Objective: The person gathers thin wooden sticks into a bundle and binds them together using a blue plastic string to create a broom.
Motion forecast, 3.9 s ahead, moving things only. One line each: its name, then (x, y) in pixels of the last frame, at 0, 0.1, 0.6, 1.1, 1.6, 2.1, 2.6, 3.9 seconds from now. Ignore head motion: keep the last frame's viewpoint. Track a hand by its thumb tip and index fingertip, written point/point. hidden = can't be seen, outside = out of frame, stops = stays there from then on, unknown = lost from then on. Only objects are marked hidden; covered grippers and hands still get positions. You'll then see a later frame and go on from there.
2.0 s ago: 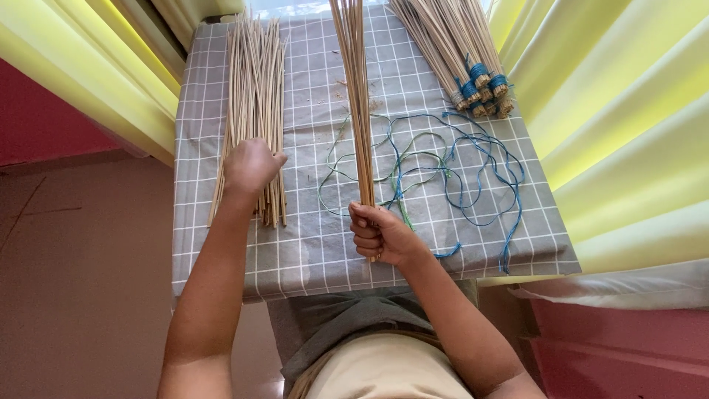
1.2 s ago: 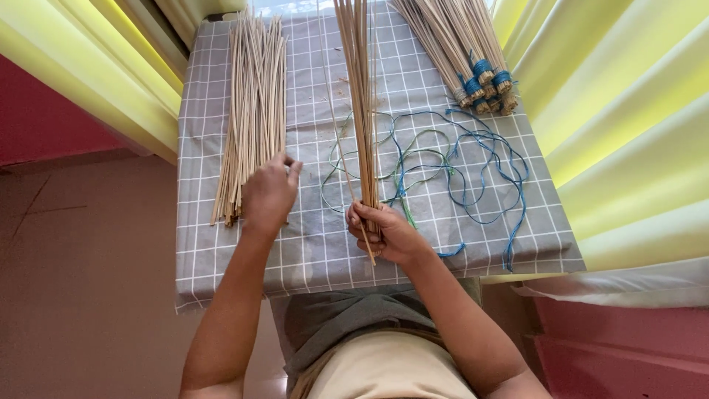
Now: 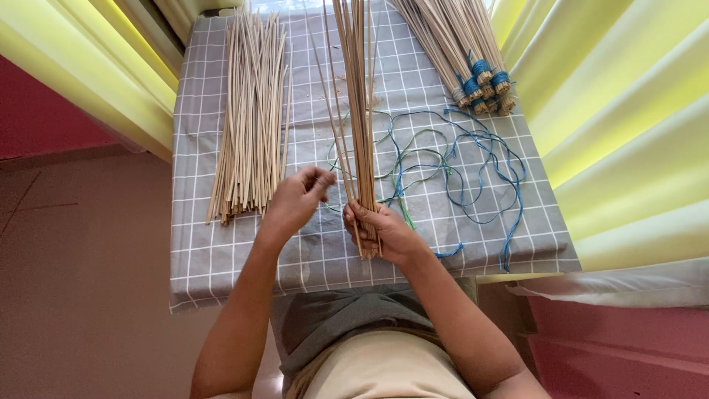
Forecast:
thin wooden stick: hidden hidden (279, 135) (348, 124) hidden hidden hidden hidden
thin wooden stick: hidden hidden hidden hidden hidden (273, 132) (338, 134) hidden
left hand: (330, 175)/(332, 184) (300, 169)/(293, 174) (293, 165)/(288, 173) (339, 181)/(347, 191) (274, 169)/(262, 175) (277, 161)/(279, 167) (345, 181)/(345, 184) (276, 166)/(264, 170)
right hand: (353, 201)/(349, 219) (352, 198)/(352, 219) (362, 192)/(347, 199) (355, 196)/(350, 211) (357, 197)/(348, 204) (359, 197)/(347, 201) (355, 196)/(356, 211) (356, 202)/(350, 205)

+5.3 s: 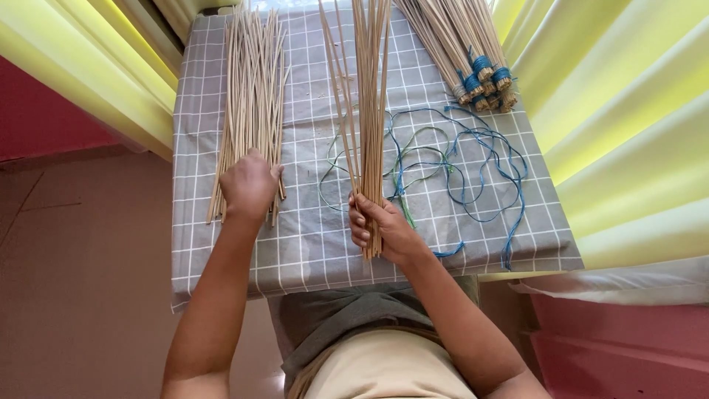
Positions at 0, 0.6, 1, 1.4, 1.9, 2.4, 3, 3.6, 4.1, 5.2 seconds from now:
bundle of thin wooden sticks: (371, 122) (369, 122) (370, 120) (375, 121) (369, 122) (366, 120) (374, 122) (362, 120) (366, 124) (212, 117)
thin wooden stick: hidden (269, 136) (279, 136) (315, 124) (339, 124) hidden hidden hidden hidden hidden
left hand: (279, 170)/(258, 168) (270, 165)/(265, 171) (277, 163)/(275, 162) (326, 175)/(326, 171) (353, 184)/(350, 182) (306, 168)/(303, 173) (274, 161)/(264, 167) (337, 173)/(337, 172) (344, 169)/(346, 170) (228, 96)/(241, 134)
right hand: (359, 195)/(352, 201) (360, 193)/(351, 201) (361, 192)/(351, 200) (368, 186)/(354, 199) (356, 199)/(356, 207) (353, 196)/(351, 207) (354, 199)/(350, 210) (358, 196)/(349, 206) (351, 204)/(349, 215) (397, 195)/(367, 197)

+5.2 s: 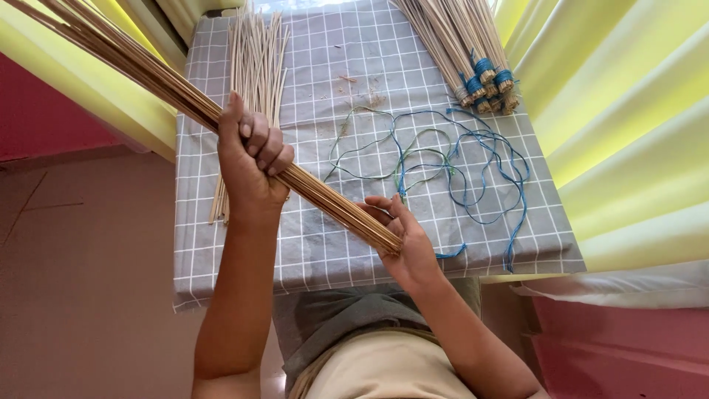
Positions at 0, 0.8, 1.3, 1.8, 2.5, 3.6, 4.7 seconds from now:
bundle of thin wooden sticks: (216, 117) (216, 120) (277, 113) (259, 92) (310, 95) (329, 110) (366, 120)
left hand: (232, 96)/(245, 134) (245, 104)/(270, 154) (327, 134)/(332, 161) (300, 98)/(308, 133) (363, 129)/(356, 148) (350, 161)/(364, 151) (284, 152)/(261, 146)
right hand: (399, 196)/(369, 198) (409, 188)/(379, 192) (355, 201)/(344, 222) (397, 191)/(382, 195) (350, 204)/(356, 175) (337, 214)/(345, 232) (354, 202)/(357, 218)

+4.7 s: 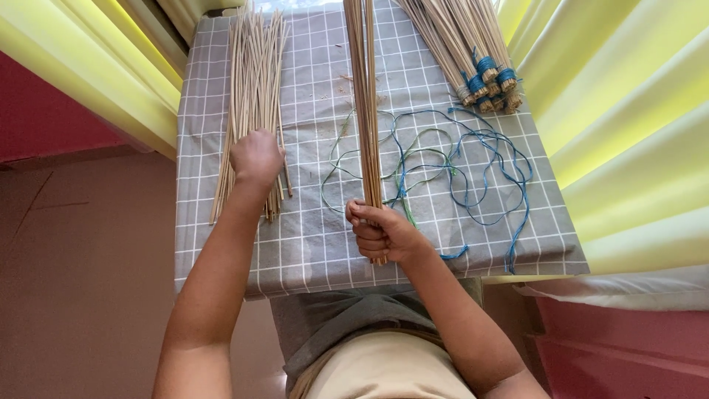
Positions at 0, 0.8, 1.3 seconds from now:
left hand: (284, 153)/(261, 147) (356, 173)/(356, 171) (286, 146)/(281, 148)
right hand: (353, 204)/(356, 220) (360, 194)/(345, 205) (355, 204)/(362, 227)

